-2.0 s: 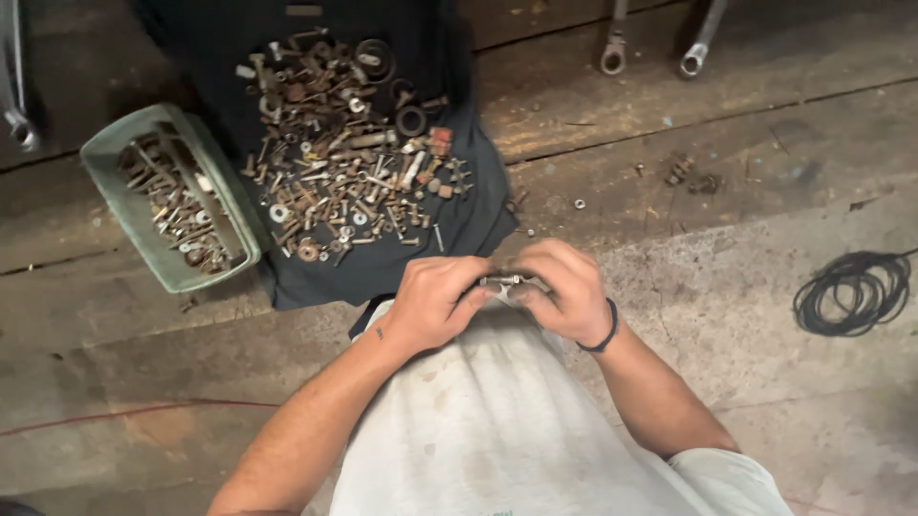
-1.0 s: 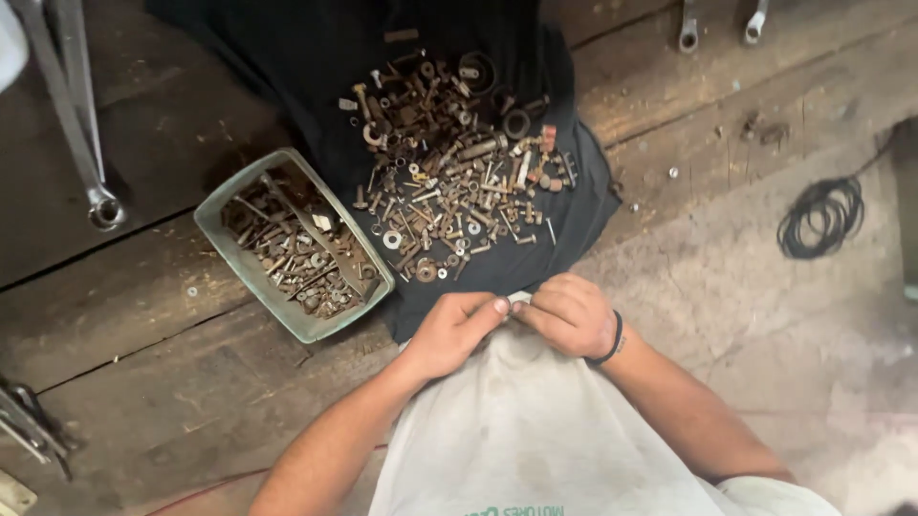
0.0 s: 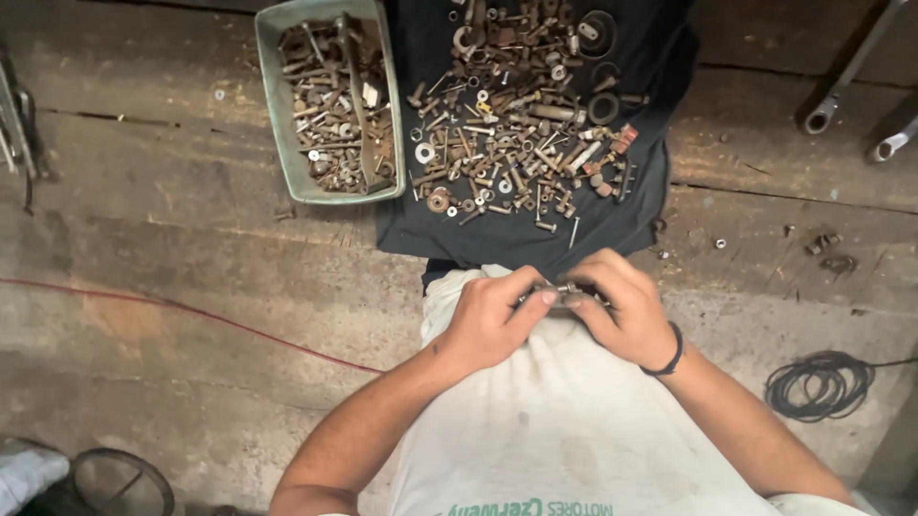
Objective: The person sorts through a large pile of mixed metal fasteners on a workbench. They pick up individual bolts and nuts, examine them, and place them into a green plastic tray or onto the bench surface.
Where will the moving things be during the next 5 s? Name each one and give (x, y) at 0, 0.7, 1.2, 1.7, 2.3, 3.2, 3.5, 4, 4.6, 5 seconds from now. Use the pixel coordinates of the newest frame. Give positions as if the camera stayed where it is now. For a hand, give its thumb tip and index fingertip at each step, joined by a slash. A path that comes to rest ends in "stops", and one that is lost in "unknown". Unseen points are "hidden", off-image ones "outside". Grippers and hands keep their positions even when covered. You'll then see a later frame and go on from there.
short bolt with nut: (559, 291) (528, 283) (536, 271) (502, 241) (603, 220) (711, 226) stops
slim steel bolt: hidden hidden hidden (586, 234) (685, 286) (757, 314) (717, 300) (572, 279) (504, 252) (462, 257)
left hand: (548, 296)/(544, 297) (515, 288)/(513, 291) (525, 276)/(522, 278) (515, 251)/(523, 232) (622, 231)/(622, 223) (738, 234)/(742, 222) (658, 299)/(656, 294) (549, 274)/(562, 271) (503, 256)/(510, 250) (461, 247)/(482, 252)
right hand: (567, 294)/(564, 280) (533, 281)/(535, 289) (541, 263)/(533, 262) (592, 238)/(586, 221) (690, 294)/(684, 282) (756, 318)/(762, 306) (705, 303)/(717, 288) (572, 282)/(579, 270) (508, 260)/(513, 248) (537, 247)/(538, 230)

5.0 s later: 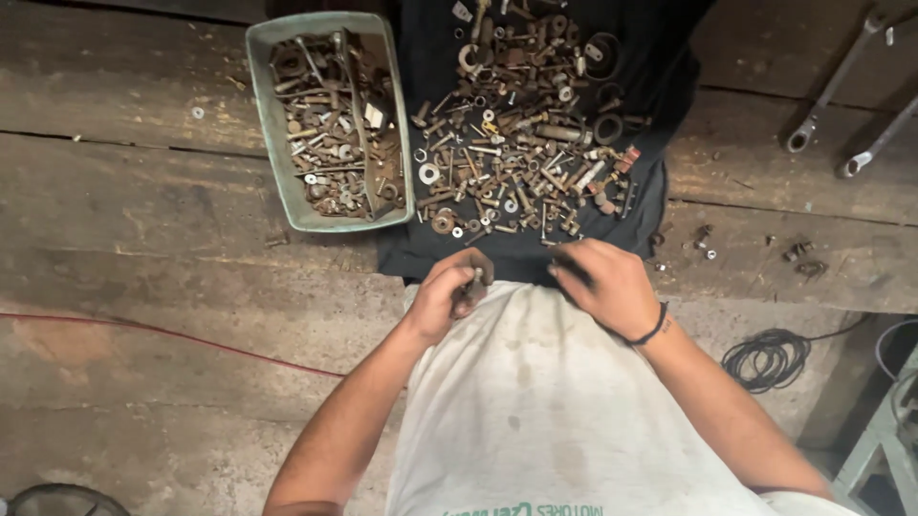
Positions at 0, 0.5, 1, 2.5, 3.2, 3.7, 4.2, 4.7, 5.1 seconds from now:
slim steel bolt: (475, 280) (390, 244) (405, 268) (421, 261) (389, 260) hidden hidden hidden hidden
left hand: (474, 270)/(494, 274) (375, 247)/(394, 236) (391, 264)/(416, 261) (410, 250)/(424, 261) (388, 267)/(400, 252) (326, 183)/(340, 184) (309, 158)/(319, 161) (316, 155)/(322, 161) (321, 158)/(327, 165)
right hand: (553, 270)/(553, 252) (519, 233)/(520, 220) (506, 213)/(509, 211) (406, 263)/(415, 250) (416, 238)/(414, 258) (468, 220)/(480, 215) (439, 176)/(471, 117) (441, 89)/(516, 34) (466, 150)/(485, 135)

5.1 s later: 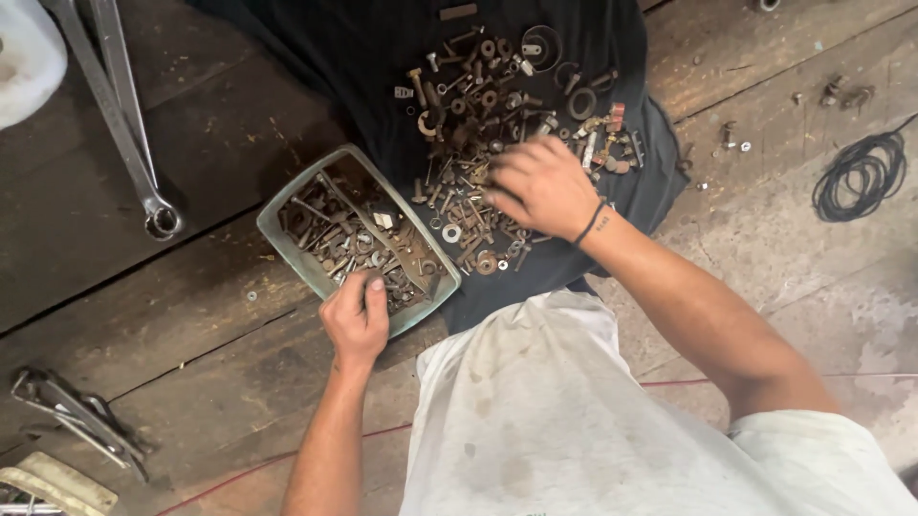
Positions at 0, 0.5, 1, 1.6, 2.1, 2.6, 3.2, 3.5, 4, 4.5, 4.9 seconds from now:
left hand: (375, 280)/(381, 281) (374, 280)/(381, 278) (373, 281)/(377, 277) (371, 280)/(379, 277) (373, 278)/(379, 276) (378, 276)/(381, 274) (380, 275)/(386, 279) (365, 292)/(374, 295) (268, 282)/(297, 276) (308, 276)/(321, 270) (232, 284)/(251, 284)
right hand: (482, 200)/(490, 176) (456, 233)/(447, 197) (476, 134)/(503, 69) (501, 137)/(520, 82) (481, 255)/(465, 208) (483, 265)/(483, 187) (586, 202)/(618, 162) (564, 194)/(564, 174) (476, 234)/(477, 222) (480, 250)/(478, 239) (402, 308)/(399, 299)

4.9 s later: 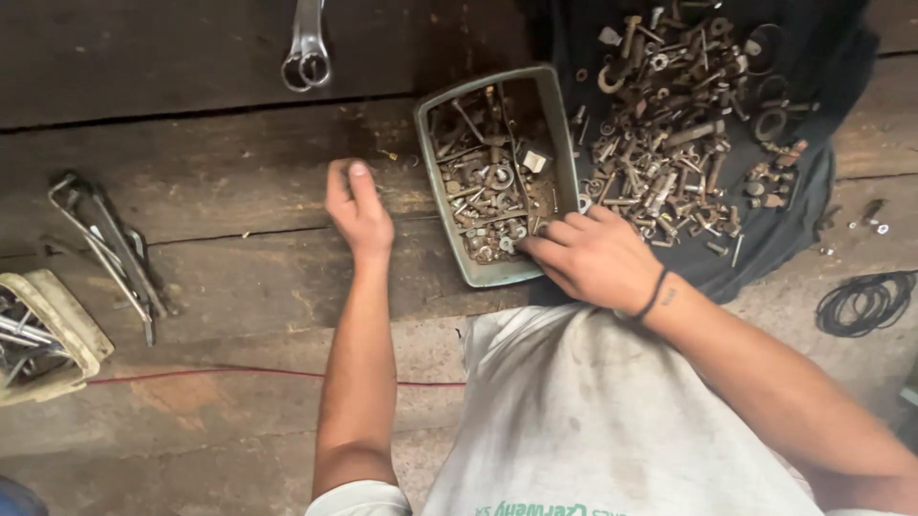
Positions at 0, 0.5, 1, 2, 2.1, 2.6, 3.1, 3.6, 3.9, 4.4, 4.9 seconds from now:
slim steel bolt: hidden hidden hidden hidden hidden hidden hidden (552, 247) (568, 259) (567, 266) (584, 286)
silver flanged nut: hidden hidden hidden hidden hidden hidden (551, 220) (572, 244) (589, 258) (577, 268) (593, 289)
left hand: (355, 166)/(370, 175) (383, 163)/(391, 169) (392, 162)/(396, 167) (395, 160)/(400, 166) (393, 159)/(400, 167) (392, 159)/(397, 165) (479, 227)/(481, 209) (553, 259)/(561, 242) (562, 266)/(571, 252) (562, 272)/(576, 263) (590, 294)/(590, 299)
right hand: (534, 257)/(531, 247) (508, 297)/(512, 257) (507, 299)/(519, 220) (501, 215)/(522, 209) (506, 216)/(524, 211) (494, 215)/(521, 204) (543, 198)/(546, 218) (586, 225)/(571, 231) (597, 238)/(585, 251) (579, 275)/(579, 257) (594, 305)/(599, 282)

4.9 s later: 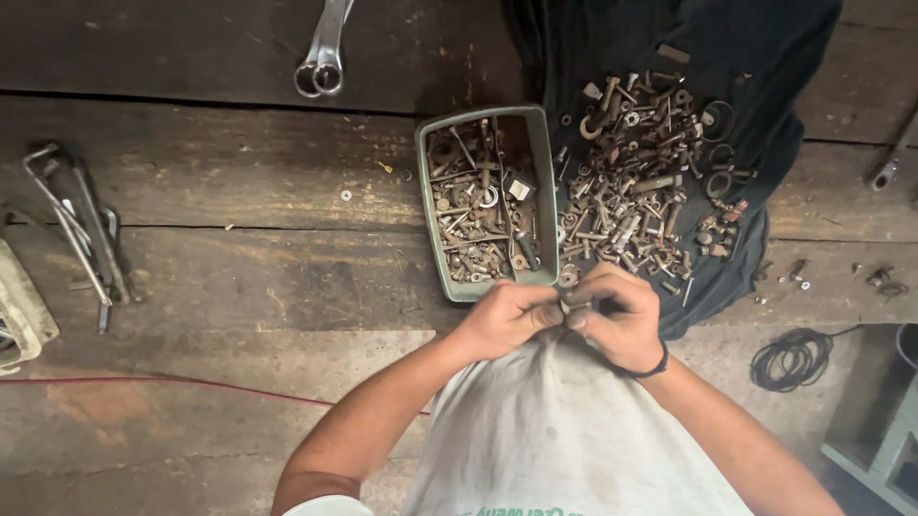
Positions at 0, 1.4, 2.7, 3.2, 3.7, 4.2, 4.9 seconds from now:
green plastic tray of fasteners: (488, 202) (488, 202) (488, 202) (488, 202) (488, 202) (488, 202) (501, 216)
slim steel bolt: (556, 302) (532, 309) (301, 168) stops
left hand: (562, 309)/(561, 316) (542, 328)/(547, 292) (287, 173)/(300, 171) (292, 175)/(302, 174) (296, 170)/(305, 168) stops
right hand: (565, 319)/(570, 300) (562, 359)/(562, 314) (461, 175)/(471, 170) (480, 223)/(492, 206) (439, 240)/(441, 226) (453, 243)/(449, 211) (491, 275)/(500, 267)

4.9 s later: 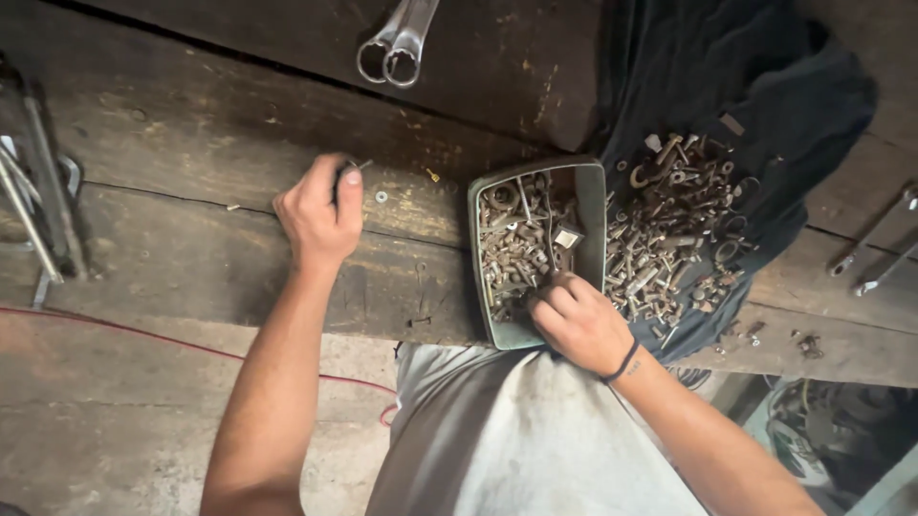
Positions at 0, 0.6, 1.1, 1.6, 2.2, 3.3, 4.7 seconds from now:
slim steel bolt: (360, 166) (361, 167) (364, 163) (363, 163) (359, 168) (383, 176) (383, 176)
left hand: (350, 171)/(351, 166) (345, 169)/(350, 167) (348, 166)/(352, 164) (346, 166)/(349, 161) (338, 162)/(343, 160) (432, 228)/(392, 215) (351, 288)/(347, 256)
right hand: (527, 316)/(534, 306) (485, 349)/(491, 280) (483, 249)/(484, 194) (523, 322)/(517, 283) (587, 382)/(580, 366) (704, 350)/(700, 342) (613, 325)/(617, 313)

